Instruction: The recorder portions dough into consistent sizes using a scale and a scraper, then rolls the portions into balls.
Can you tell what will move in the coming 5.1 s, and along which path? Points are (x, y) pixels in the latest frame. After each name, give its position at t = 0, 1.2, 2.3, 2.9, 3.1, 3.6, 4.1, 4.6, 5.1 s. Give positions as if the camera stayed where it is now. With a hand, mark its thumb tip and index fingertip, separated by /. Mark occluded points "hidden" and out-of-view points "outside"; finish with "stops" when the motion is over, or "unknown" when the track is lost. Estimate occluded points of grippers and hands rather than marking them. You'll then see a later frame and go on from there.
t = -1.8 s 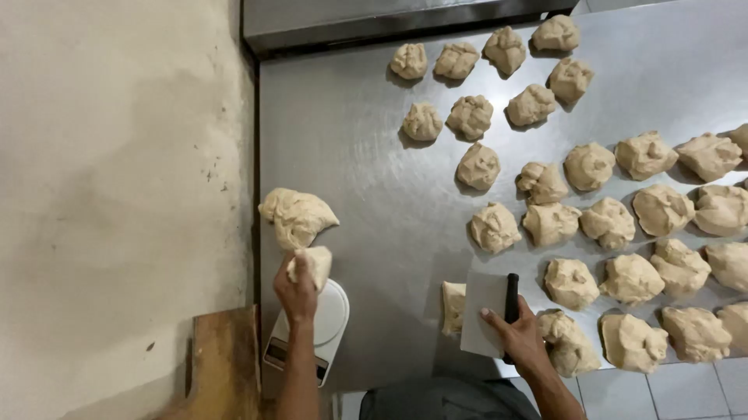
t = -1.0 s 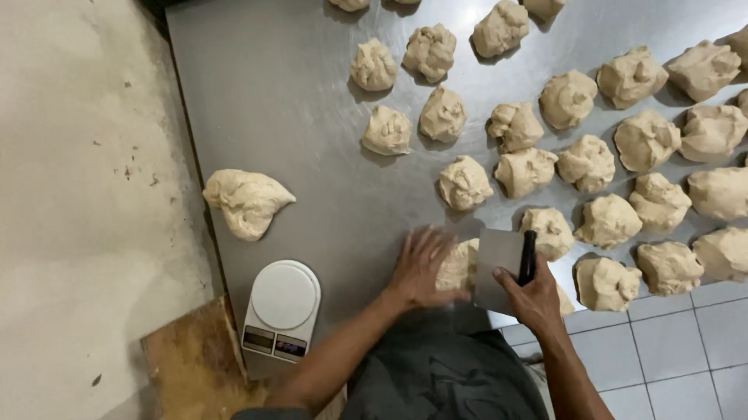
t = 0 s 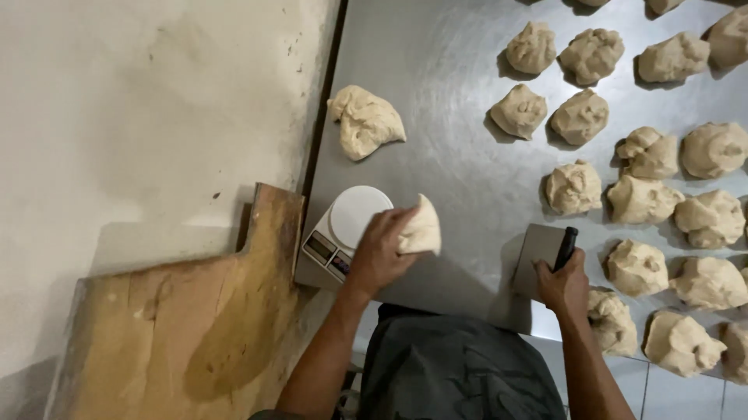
metal dough scraper with black handle: (543, 259) (512, 236) (480, 231) (492, 243) (510, 244) (493, 243) (445, 229) (389, 206) (379, 205)
folded dough piece: hidden (478, 229) (520, 234) (520, 234) (483, 233) (455, 230) (412, 278) stops
small dough portion: (420, 229) (364, 189) (364, 189) (364, 189) (364, 189) (364, 189) (370, 185) (366, 188) (348, 208)
left hand: (426, 256)/(416, 205) (477, 240)/(469, 222) (462, 235)/(459, 223) (420, 224)/(428, 210) (466, 245)/(481, 213) (460, 238)/(463, 221) (377, 204)/(353, 186) (362, 205)/(360, 195) (353, 242)/(356, 230)
right hand: (538, 261)/(567, 256) (518, 229)/(520, 223) (482, 234)/(503, 227) (491, 231)/(490, 232) (511, 235)/(507, 235) (487, 239)/(504, 231) (441, 233)/(465, 225) (391, 213)/(409, 197) (379, 209)/(398, 193)

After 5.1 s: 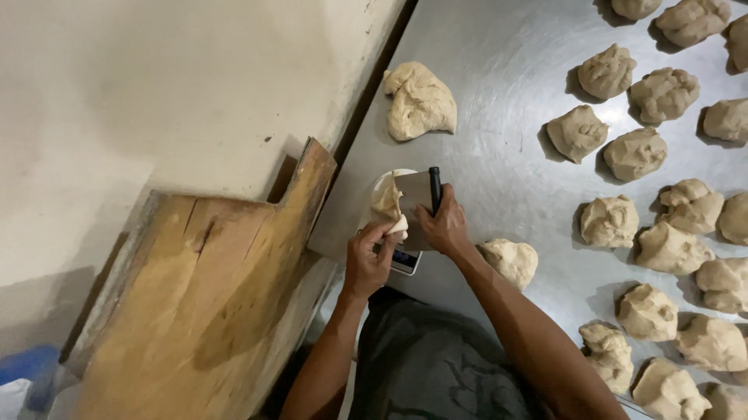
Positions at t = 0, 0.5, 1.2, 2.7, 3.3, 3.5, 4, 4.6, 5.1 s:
metal dough scraper with black handle: (417, 203) (506, 195) (512, 264) (518, 276) (498, 266) (514, 272) (516, 280) (507, 271) (513, 276)
small dough portion: (387, 199) (415, 193) stops
left hand: (397, 232)/(400, 221) (483, 286)/(491, 265) (494, 254)/(487, 242) (493, 257)/(490, 249) (427, 203)/(426, 186) (471, 242)/(484, 222) (487, 259)/(490, 246) (484, 258)/(478, 253) (454, 229)/(445, 187)
right hand: (416, 207)/(438, 195) (499, 192)/(516, 191) (512, 269)/(533, 263) (512, 275)/(534, 273) (494, 268)/(519, 257) (507, 268)/(517, 259) (511, 275)/(526, 271) (499, 270)/(524, 261) (509, 274)/(530, 275)

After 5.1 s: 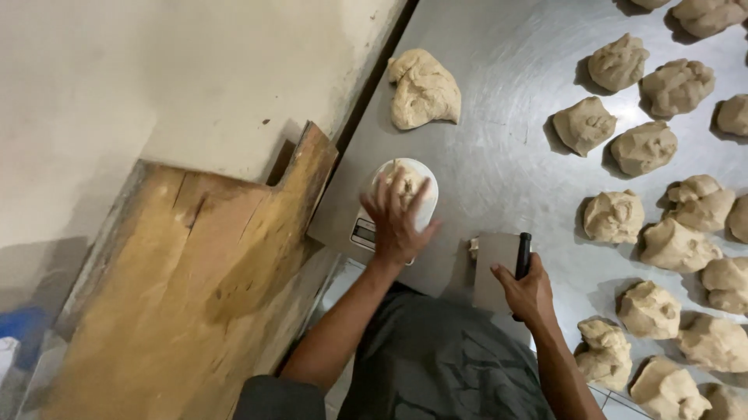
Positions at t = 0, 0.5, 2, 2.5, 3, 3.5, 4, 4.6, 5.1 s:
metal dough scraper with black handle: (500, 270) (528, 291) (498, 264) (512, 284) (521, 274) (600, 306) (508, 263) (497, 259) (522, 274)
folded dough piece: (475, 249) (475, 249) (422, 201) (403, 207) stops
large dough lump: (424, 90) (424, 90) (424, 90) (439, 117) (480, 148) (537, 276) (551, 262) (561, 281) (565, 264)
small dough portion: (401, 186) (391, 193) (552, 199) stops
left hand: (439, 223)/(428, 181) (410, 186)/(390, 172) (443, 229)/(421, 182) (459, 101)/(423, 69) (486, 157)/(472, 139) (506, 291)/(484, 238) (479, 263)/(474, 247) (418, 209)/(418, 194) (484, 254)/(489, 233)
right hand: (496, 268)/(517, 269) (527, 284)/(542, 277) (500, 254)/(503, 246) (520, 273)/(521, 271) (533, 265)/(520, 266) (615, 299)/(609, 295) (507, 267)/(531, 258) (492, 263)/(519, 257) (517, 269)/(526, 260)

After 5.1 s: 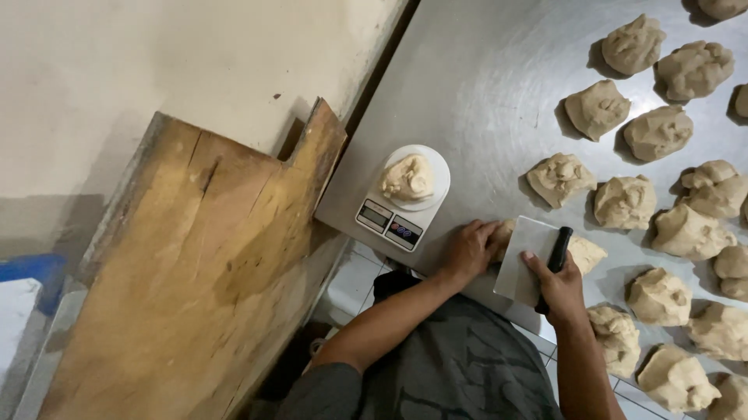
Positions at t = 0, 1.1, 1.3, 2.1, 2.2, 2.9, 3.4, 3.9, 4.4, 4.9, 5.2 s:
metal dough scraper with black handle: (532, 261) (499, 244) (512, 250) (503, 245) (503, 245) (536, 261) (527, 267) (516, 266) (430, 233) (399, 222) (386, 206)
large dough lump: (575, 251) (569, 267) (569, 267) (569, 267) (569, 267) (584, 253) (576, 255) (563, 269) stops
left hand: (493, 243)/(498, 222) (403, 195)/(402, 177) (458, 228)/(466, 206) (483, 244)/(485, 234) (474, 228)/(475, 210) (512, 242)/(513, 223) (498, 246)/(506, 236) (431, 210)/(420, 200) (388, 223)/(377, 207) (370, 215)/(369, 210) (400, 231)/(402, 230)
right hand: (527, 256)/(536, 248) (491, 249)/(517, 242) (505, 247)/(517, 238) (496, 252)/(524, 244) (494, 251)/(521, 245) (529, 259)/(542, 249) (520, 262)/(538, 256) (507, 260)/(529, 254) (427, 237)/(448, 220) (400, 231)/(418, 209) (397, 231)/(410, 203)

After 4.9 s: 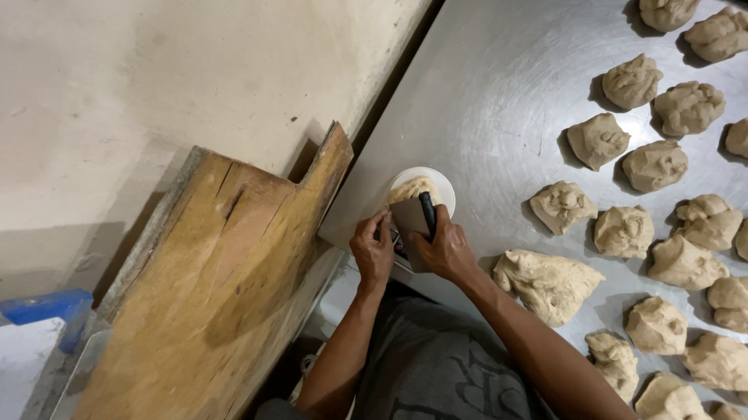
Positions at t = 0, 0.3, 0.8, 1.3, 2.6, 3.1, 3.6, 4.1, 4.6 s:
metal dough scraper with black handle: (414, 224) (402, 206) (595, 244) (559, 260) (650, 353) (639, 317) (588, 290) (559, 291) (587, 294)
folded dough piece: (414, 191) (414, 191) (414, 191) (428, 196) (656, 28) hidden hidden hidden hidden
large dough lump: (548, 283) (548, 283) (534, 271) (513, 264) hidden (618, 285) (607, 300) (599, 292) (599, 292)
small dough portion: hidden hidden hidden hidden hidden hidden hidden (490, 246) (442, 206)
left hand: (386, 215)/(385, 209) (419, 233)/(420, 232) (510, 270)/(526, 260) (433, 228)/(427, 181) (658, 55)/(641, 16) (576, 324)/(611, 265) (547, 314)/(570, 283) (503, 275)/(509, 216) (534, 331)/(529, 301)
right hand: (414, 233)/(434, 212) (412, 233)/(427, 205) (578, 241)/(617, 233) (550, 254)/(571, 247) (635, 320)/(648, 318) (639, 310)/(659, 303) (578, 303)/(604, 305) (556, 298)/(588, 291) (586, 294)/(585, 286)

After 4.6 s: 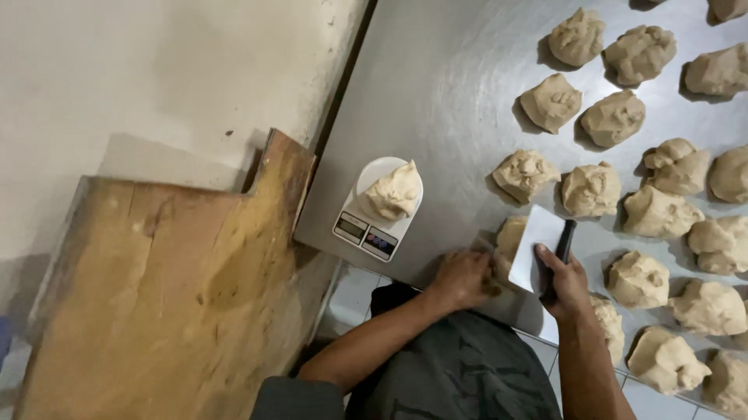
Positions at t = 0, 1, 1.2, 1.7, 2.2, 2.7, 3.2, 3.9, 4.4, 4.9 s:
metal dough scraper with black handle: (541, 251) (456, 235) (419, 224) (417, 198) (581, 237) (521, 237) (513, 232) (556, 284) (576, 307) (579, 268)
small dough portion: (393, 191) (375, 194) (374, 190) (372, 183) (372, 183) (372, 183) (372, 183) (388, 169) (502, 46) (488, 42)
left hand: (496, 294)/(489, 267) (389, 222)/(392, 209) (386, 219)/(384, 209) (419, 235)/(421, 226) (506, 281)/(509, 268) (457, 249)/(464, 239) (438, 239)/(434, 226) (412, 171)/(392, 163) (517, 30)/(491, 8) (522, 208)/(526, 199)
right hand: (538, 250)/(539, 244) (453, 241)/(472, 225) (416, 230)/(434, 214) (403, 208)/(416, 198) (568, 233)/(597, 224) (512, 235)/(533, 224) (504, 229)/(526, 224) (550, 277)/(572, 273) (572, 299)/(594, 296) (573, 266)/(590, 270)

